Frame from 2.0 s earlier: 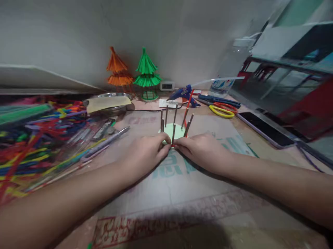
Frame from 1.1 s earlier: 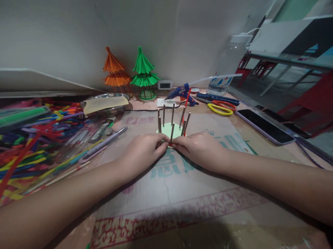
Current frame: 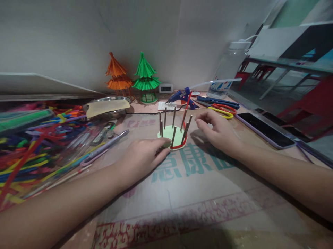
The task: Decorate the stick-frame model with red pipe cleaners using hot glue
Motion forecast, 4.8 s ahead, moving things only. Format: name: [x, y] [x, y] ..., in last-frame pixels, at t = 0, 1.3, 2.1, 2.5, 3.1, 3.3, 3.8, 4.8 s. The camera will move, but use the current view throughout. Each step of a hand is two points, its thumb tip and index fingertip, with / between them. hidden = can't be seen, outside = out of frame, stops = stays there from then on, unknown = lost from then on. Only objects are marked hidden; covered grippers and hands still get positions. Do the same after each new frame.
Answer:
stick-frame model with light green base: [173, 135] [165, 136] [165, 134] [164, 133] stops
red pipe cleaner: [186, 138] [179, 149] [197, 151] [199, 154] stops
blue hot glue gun: [183, 95] [183, 95] [183, 95] [182, 95] [221, 123] [204, 137] [196, 144] [195, 144]
left hand: [168, 150]/[169, 145] [157, 144]/[144, 132] [157, 145]/[157, 147] [159, 146]/[161, 146] [155, 143]/[155, 145] stops
right hand: [197, 121]/[197, 122] [186, 145]/[184, 145] [197, 112]/[194, 106] [182, 104]/[184, 102] [204, 133]/[202, 129] [195, 147]/[201, 143] [190, 154]/[201, 148] [187, 153]/[200, 149]

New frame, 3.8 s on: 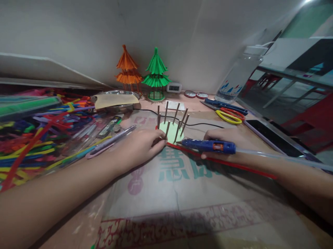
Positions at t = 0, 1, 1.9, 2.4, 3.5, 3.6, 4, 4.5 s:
blue hot glue gun: [211, 146] [210, 146] hidden hidden [214, 138] [214, 138] [213, 137] [208, 97]

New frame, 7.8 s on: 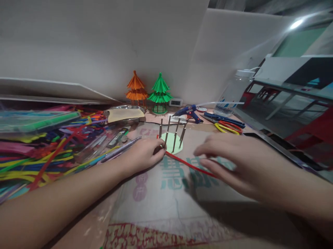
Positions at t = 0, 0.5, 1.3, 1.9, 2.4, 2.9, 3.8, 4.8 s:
red pipe cleaner: [191, 167] [182, 158] [184, 149] [180, 147] [180, 149] [179, 151] [179, 151] [177, 149]

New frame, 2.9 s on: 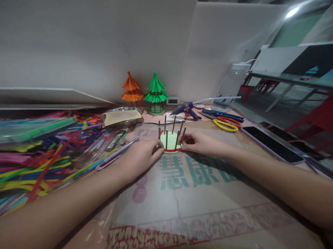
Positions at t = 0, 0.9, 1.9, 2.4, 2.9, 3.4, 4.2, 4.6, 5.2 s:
stick-frame model with light green base: [171, 140] [170, 140] [169, 139] [170, 139] [170, 139] [170, 138] [167, 136] stops
red pipe cleaner: [178, 149] [178, 150] [176, 148] [177, 150] [178, 153] [178, 149] [170, 146] stops
right hand: [181, 148]/[179, 145] [181, 149]/[179, 145] [180, 146]/[179, 143] [184, 156]/[184, 157] [188, 157]/[187, 159] [185, 150]/[186, 148] [174, 146]/[172, 141] [173, 144]/[171, 143] [174, 144]/[172, 144]

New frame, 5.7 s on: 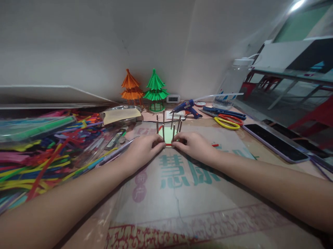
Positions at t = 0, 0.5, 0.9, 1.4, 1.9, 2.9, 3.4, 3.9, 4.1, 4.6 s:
red pipe cleaner: [169, 145] [176, 146] [180, 150] [180, 158] [180, 155] [177, 148] [175, 148] [179, 151] [178, 157] [179, 161]
left hand: [164, 143]/[163, 145] [162, 143]/[161, 145] [165, 151]/[163, 146] [166, 149]/[166, 149] [165, 148]/[165, 149] [164, 147]/[164, 148] [159, 148]/[163, 146] [165, 146]/[166, 146] [164, 147]/[167, 147] [163, 148]/[167, 148]
right hand: [172, 143]/[173, 144] [183, 137]/[180, 137] [178, 139]/[173, 138] [176, 146]/[174, 148] [176, 146]/[175, 147] unknown

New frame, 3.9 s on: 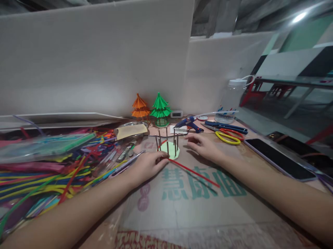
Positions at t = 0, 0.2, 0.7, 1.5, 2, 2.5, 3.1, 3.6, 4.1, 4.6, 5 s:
red pipe cleaner: [180, 165] [179, 171] [180, 174] stops
blue hot glue gun: [188, 122] [188, 122] [188, 122] [188, 122] [188, 121] [204, 118] [210, 161] [205, 165] [203, 167] stops
right hand: [187, 142]/[185, 140] [186, 148]/[184, 147] [185, 155]/[174, 144] [195, 137]/[196, 137] [194, 130]/[194, 123] [197, 126]/[199, 130] [200, 167]/[202, 166] [197, 174]/[204, 170] [195, 177]/[196, 167] stops

